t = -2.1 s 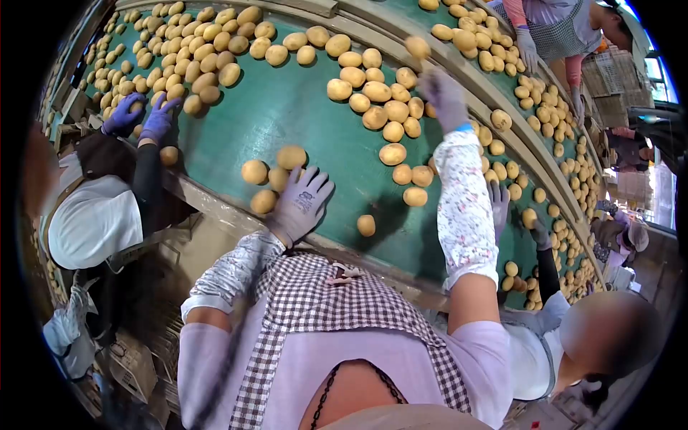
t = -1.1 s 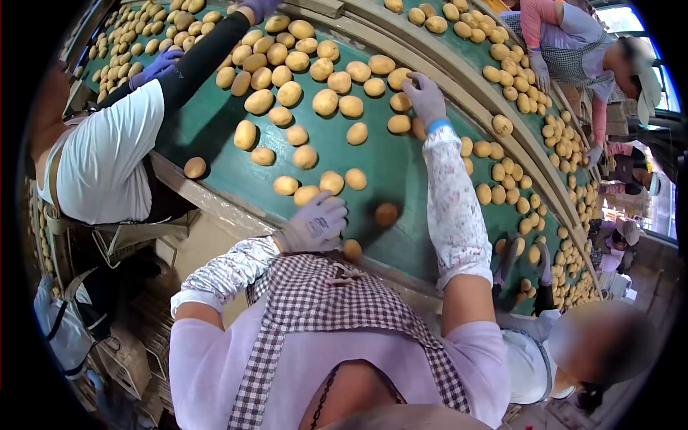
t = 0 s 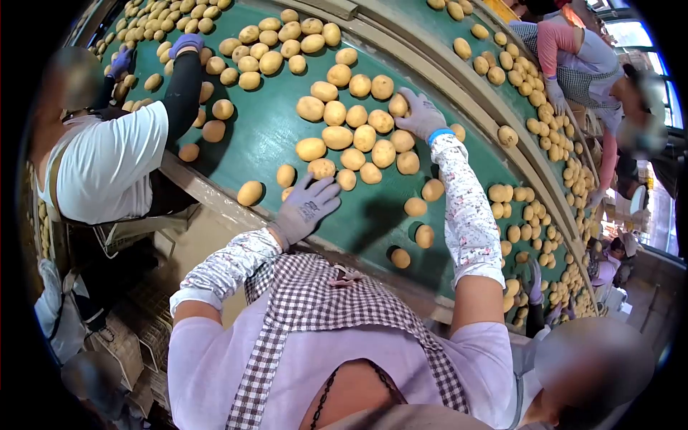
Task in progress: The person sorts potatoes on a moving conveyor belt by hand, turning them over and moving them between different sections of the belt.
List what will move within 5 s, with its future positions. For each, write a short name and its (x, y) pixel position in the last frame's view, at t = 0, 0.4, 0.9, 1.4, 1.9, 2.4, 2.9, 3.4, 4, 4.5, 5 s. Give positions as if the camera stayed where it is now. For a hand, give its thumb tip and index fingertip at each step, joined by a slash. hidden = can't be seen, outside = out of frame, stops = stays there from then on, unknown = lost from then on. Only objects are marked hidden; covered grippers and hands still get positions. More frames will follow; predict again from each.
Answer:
yellow potato: (399, 105) (435, 40) hidden hidden hidden hidden hidden hidden hidden hidden hidden
yellow potato: hidden hidden hidden hidden hidden hidden hidden hidden hidden (187, 12) outside
left hand: (321, 212)/(337, 199) (263, 174)/(265, 147) (217, 141)/(214, 117) (217, 162)/(226, 139) (171, 82)/(176, 65) (175, 107)/(182, 88) (158, 96)/(164, 78) (153, 96)/(160, 77) (124, 76)/(125, 66) (128, 104)/(132, 97) (121, 112)/(127, 104)
right hand: (396, 120)/(401, 90) (447, 57)/(434, 55) (329, 122)/(339, 114) (318, 91)/(337, 76) (259, 73)/(271, 56) (285, 38)/(308, 35) (279, 15)/(291, 12) (230, 23)/(246, 9) (207, 7)/outside outside (162, 4)/outside

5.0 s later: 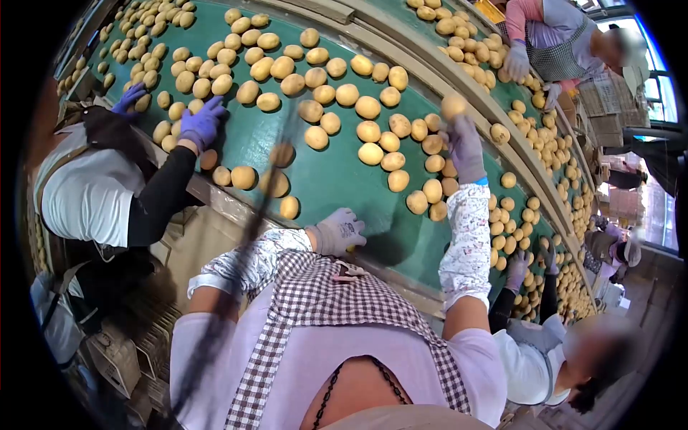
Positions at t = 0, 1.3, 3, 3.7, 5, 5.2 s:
left hand: (349, 257)/(356, 245) (221, 136)/(224, 121) (141, 86)/(142, 66) (126, 96)/(130, 82) (108, 75)/(112, 62) (108, 74)/(110, 63)
right hand: (438, 122)/(438, 110) (255, 71)/(253, 59) (238, 14)/(248, 8) (156, 53)/(167, 48) outside outside

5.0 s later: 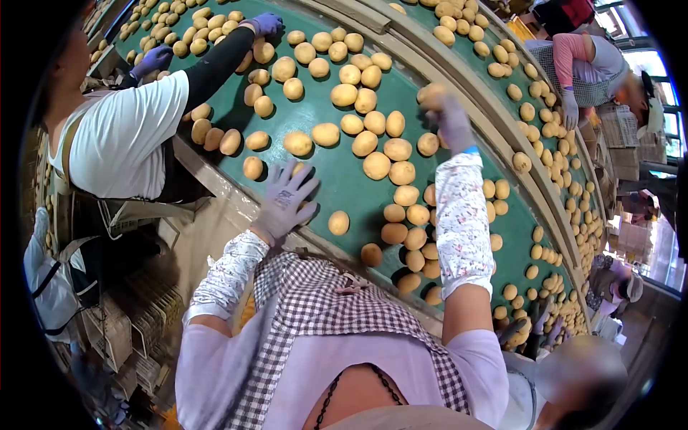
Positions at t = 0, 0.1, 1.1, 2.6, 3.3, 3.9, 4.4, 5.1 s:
yellow potato: (431, 96) (488, 67) hidden hidden hidden hidden hidden hidden
yellow potato: hidden hidden hidden hidden hidden (212, 6) (212, 6) (172, 69)
left hand: (308, 198)/(312, 173) (293, 186)/(294, 163) (239, 134)/(242, 108) (198, 104)/(205, 83) (180, 115)/(189, 103) (152, 75)/(159, 63) (147, 66)/(153, 55) (167, 60)/(176, 49)
right hand: (443, 100)/(437, 91) (445, 104)/(447, 94) (296, 98)/(304, 87) (231, 58)/(251, 44) (183, 54)/(196, 39) (211, 14)/(228, 13) (212, 9)/(224, 0) (172, 71)/(184, 63)

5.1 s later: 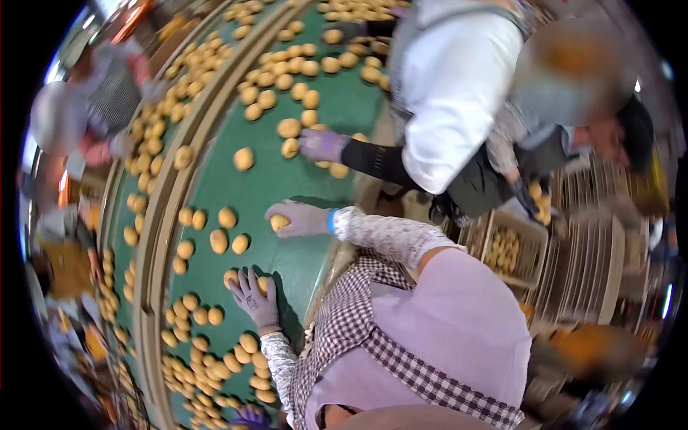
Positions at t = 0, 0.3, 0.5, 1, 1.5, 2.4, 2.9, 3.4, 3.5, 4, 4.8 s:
yellow potato: (279, 223) (456, 228) (487, 285) hidden hidden hidden hidden hidden hidden hidden hidden
left hand: (267, 281)/(250, 271) (281, 289)/(265, 279) (294, 283)/(278, 277) (283, 300)/(263, 294) (286, 325)/(269, 319) (280, 417)/(261, 410) outside (245, 405)/(235, 395) (239, 424)/(228, 416) outside outside
right hand: (282, 231)/(270, 214) (453, 239)/(435, 225) (493, 288)/(494, 273) (526, 302)/(532, 298) (421, 280)/(422, 279) (246, 311)/(241, 297) (151, 361)/(153, 362) (177, 381)/(175, 370) (158, 341)/(157, 333) (195, 419)/(194, 418) outside/(186, 429)

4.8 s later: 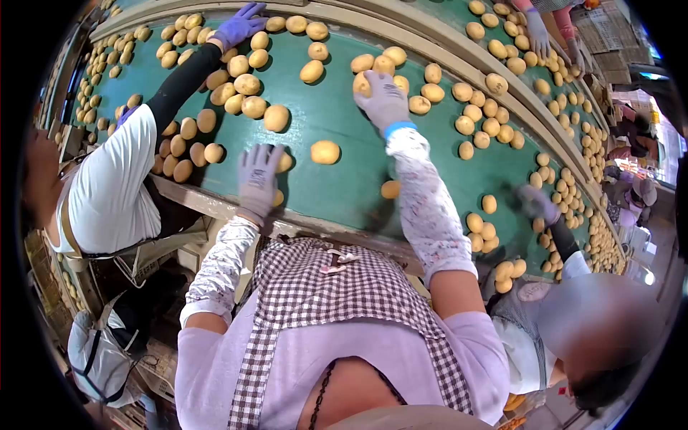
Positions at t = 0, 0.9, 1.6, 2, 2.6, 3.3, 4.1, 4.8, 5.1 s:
yellow potato: hidden (227, 92) (227, 92) (223, 93) (201, 103) (184, 138) (226, 191) hidden hidden
left hand: (272, 172)/(280, 147) (221, 140)/(216, 127) (175, 136)/(184, 119) (179, 131)/(181, 111) (170, 129)/(174, 114) (165, 172)/(172, 158) (161, 161)/(165, 154) (134, 140)/(137, 132) (107, 119)/(108, 110)
right hand: (355, 91)/(362, 75) (388, 60)/(405, 51) (241, 86)/(254, 80) (213, 99)/(231, 81) (192, 112)/(200, 97) (179, 141)/(183, 129) (223, 190)/(234, 192) (168, 105)/(178, 96) (112, 94)/(117, 85)

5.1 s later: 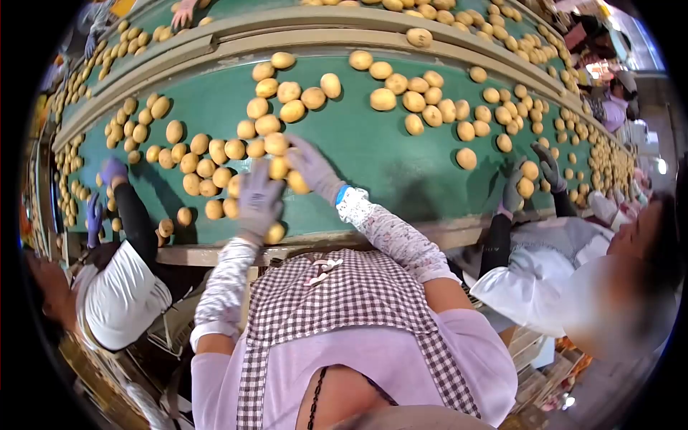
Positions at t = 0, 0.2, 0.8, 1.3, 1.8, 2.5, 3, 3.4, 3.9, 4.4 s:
yellow potato: hidden hidden (303, 106) (278, 95) (207, 140) hidden hidden hidden hidden hidden
large oval yellow potato: hidden hidden hidden (150, 120) (150, 120) (159, 110) (109, 142) (147, 66) hidden hidden
large yellow potato: hidden hidden hidden hidden hidden hidden (76, 174) (76, 174) (76, 174) (73, 149)
left hand: (276, 198)/(278, 182) (204, 200)/(195, 184) (190, 218)/(180, 206) (170, 217)/(161, 205) (206, 212)/(200, 203) (177, 215)/(173, 193) (154, 224)/(149, 208) (123, 206)/(118, 194) (149, 204)/(147, 185) (144, 192)/(142, 176)
right hand: (294, 154)/(289, 139) (301, 136)/(294, 128) (297, 140)/(297, 126) (265, 110)/(279, 79) (202, 156)/(208, 127) (175, 112)/(179, 95) (129, 124)/(132, 119) (171, 80)/(171, 81) (140, 115)/(143, 101) (107, 133)/(112, 121)

